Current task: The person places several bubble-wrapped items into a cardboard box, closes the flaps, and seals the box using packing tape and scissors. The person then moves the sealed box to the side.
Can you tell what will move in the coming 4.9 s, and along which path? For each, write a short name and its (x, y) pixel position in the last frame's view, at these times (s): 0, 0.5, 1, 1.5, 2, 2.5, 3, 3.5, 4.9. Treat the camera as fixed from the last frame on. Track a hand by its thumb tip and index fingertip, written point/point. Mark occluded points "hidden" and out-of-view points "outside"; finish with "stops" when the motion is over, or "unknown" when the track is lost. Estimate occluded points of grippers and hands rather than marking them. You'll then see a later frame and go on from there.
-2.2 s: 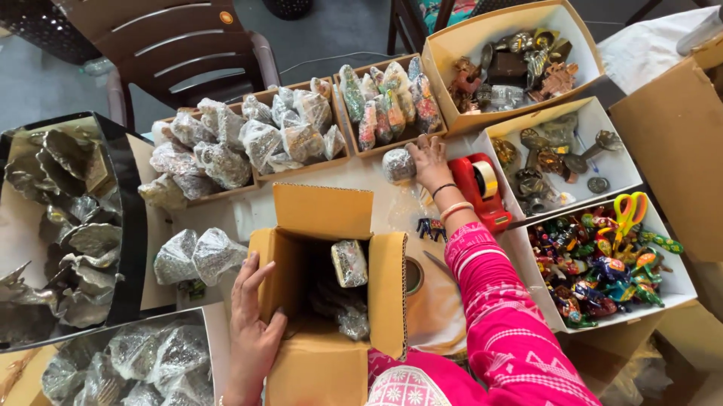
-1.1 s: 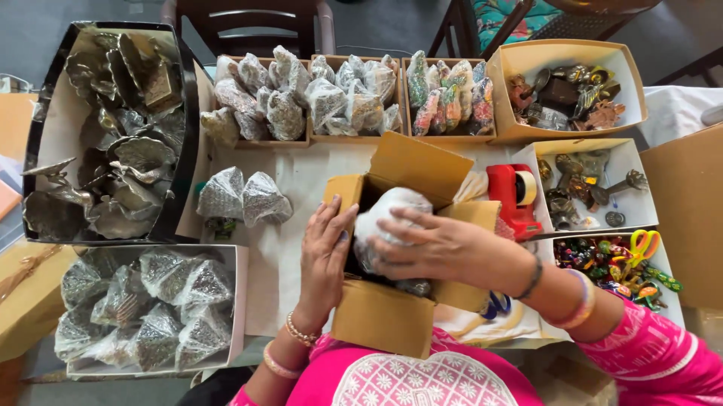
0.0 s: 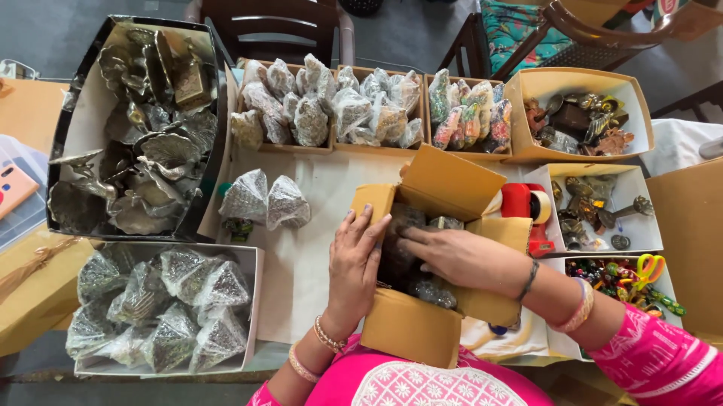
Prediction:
brown cardboard box: (427, 257) (431, 258) (428, 258) (435, 257) (426, 248) (448, 250) (411, 248) (409, 233) (409, 226)
round bubble-wrapped item: (404, 235) (408, 237) (410, 230) (423, 237) (406, 234) (415, 230) (391, 223) stops
left hand: (378, 249)/(387, 218) (379, 248)/(390, 218) (415, 246)/(431, 222) (418, 269)/(448, 225) (411, 236)/(431, 211) (415, 240)/(426, 216) (365, 238)/(351, 198) (373, 225)/(382, 178) (366, 235)/(372, 186)
right hand: (424, 272)/(403, 245) (459, 215)/(452, 204) (478, 250)/(480, 235) (487, 260)/(487, 242) (483, 257)/(491, 222) (482, 254)/(502, 218) (466, 219)/(474, 195) (458, 198)/(441, 191) (427, 139)/(424, 130)

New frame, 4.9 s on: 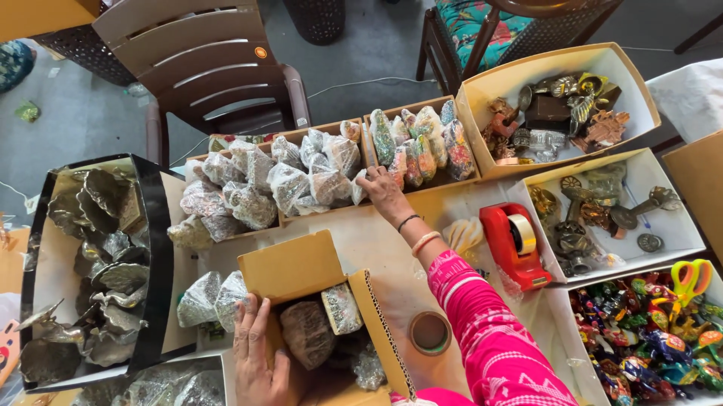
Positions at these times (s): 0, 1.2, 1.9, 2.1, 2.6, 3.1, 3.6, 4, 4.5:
brown cardboard box: (322, 329) (319, 348) (317, 344) (319, 341) stops
small grey bubble-wrapped item: (361, 186) (315, 386) (317, 361) (319, 364) (324, 370) stops
right hand: (367, 191)/(360, 184) outside/(333, 386) (320, 404)/(318, 390) (322, 404)/(319, 389) (419, 207)/(414, 213) (396, 160)/(406, 147) (404, 162)/(414, 147) (413, 155)/(421, 143) (389, 157)/(400, 139)

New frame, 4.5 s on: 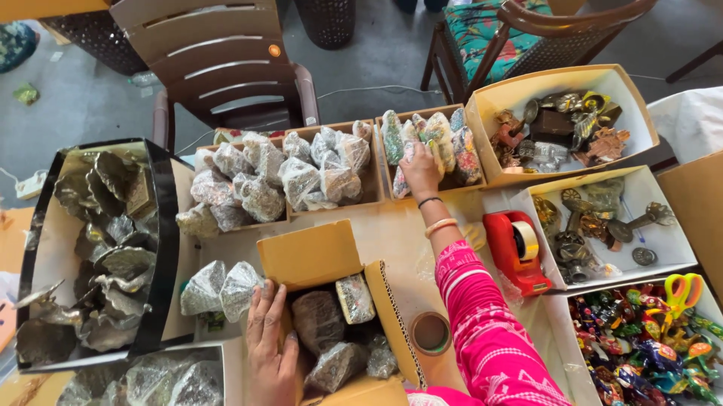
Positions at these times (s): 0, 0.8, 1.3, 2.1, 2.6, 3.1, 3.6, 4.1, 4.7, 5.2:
brown cardboard box: (334, 327) (334, 334) (336, 326) (329, 331) (316, 353) (313, 343) (315, 340) (310, 371) (302, 349) (307, 344)
pink patterned bubble-wrapped item: (407, 173) (312, 315) (247, 338) (271, 378) outside outside outside outside outside hidden
left hand: (288, 337)/(283, 289) (261, 345)/(279, 289) (286, 338)/(261, 296) (275, 330)/(238, 298) (255, 398)/(233, 347) outside/(315, 376) (319, 374)/(281, 332) outside outside/(285, 396) (309, 356)/(292, 318)
right hand: (402, 159)/(413, 143) (358, 296)/(356, 243) (301, 328)/(258, 300) (349, 317)/(343, 301) (370, 349)/(362, 309) (338, 323)/(327, 268) (329, 278)/(329, 244) (323, 364)/(321, 302) (342, 291)/(335, 236) (352, 353)/(335, 322)

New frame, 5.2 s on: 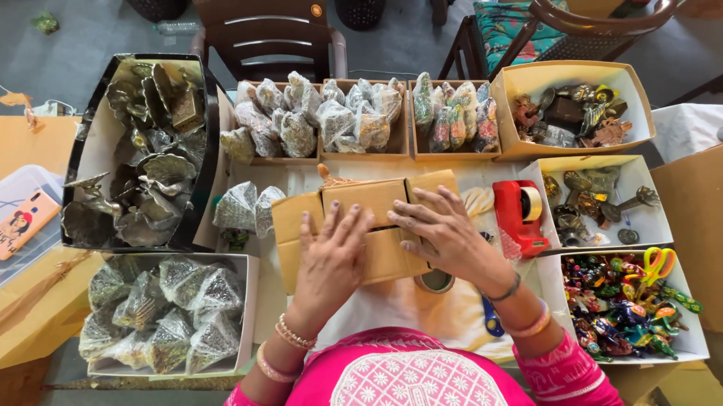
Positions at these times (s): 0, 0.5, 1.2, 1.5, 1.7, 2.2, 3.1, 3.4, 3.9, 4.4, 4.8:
brown cardboard box: (367, 231) (349, 236) (372, 228) (382, 224) (389, 228) (395, 227) (394, 222) (396, 221) (401, 222) (397, 223) (396, 227)
left hand: (365, 247)/(359, 206) (354, 248)/(350, 215) (364, 259)/(369, 241) (374, 234)/(376, 172) (388, 241)/(367, 185) (383, 240)/(360, 187) (337, 203)/(339, 209) (330, 194)/(323, 197) (378, 221)/(392, 201) (406, 272)/(417, 243) (377, 278)/(384, 250)
right hand: (404, 245)/(392, 216) (396, 259)/(389, 236) (367, 287)/(389, 234) (375, 277)/(393, 230) (408, 274)/(406, 219) (393, 278)/(426, 217) (412, 250)/(390, 227) (413, 248)/(389, 226) (414, 248)/(391, 227) (403, 252)/(393, 217) (387, 257)/(385, 228)

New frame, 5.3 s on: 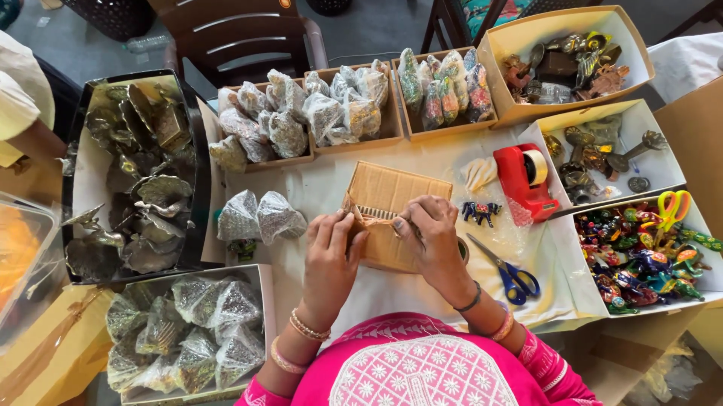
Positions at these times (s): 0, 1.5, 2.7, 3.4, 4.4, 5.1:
brown packing tape roll: (462, 250) (462, 250) (497, 230) (483, 213) (471, 190) (473, 184)
left hand: (363, 234)/(350, 216) (359, 248)/(372, 216) (412, 243)/(413, 211) (417, 216)/(387, 154) (408, 212)/(387, 185) (405, 214)/(387, 190)
right hand: (396, 222)/(403, 220) (424, 223)/(447, 214) (477, 244)/(484, 241) (432, 214)/(433, 194) (441, 198)/(452, 186) (447, 186)/(457, 175)

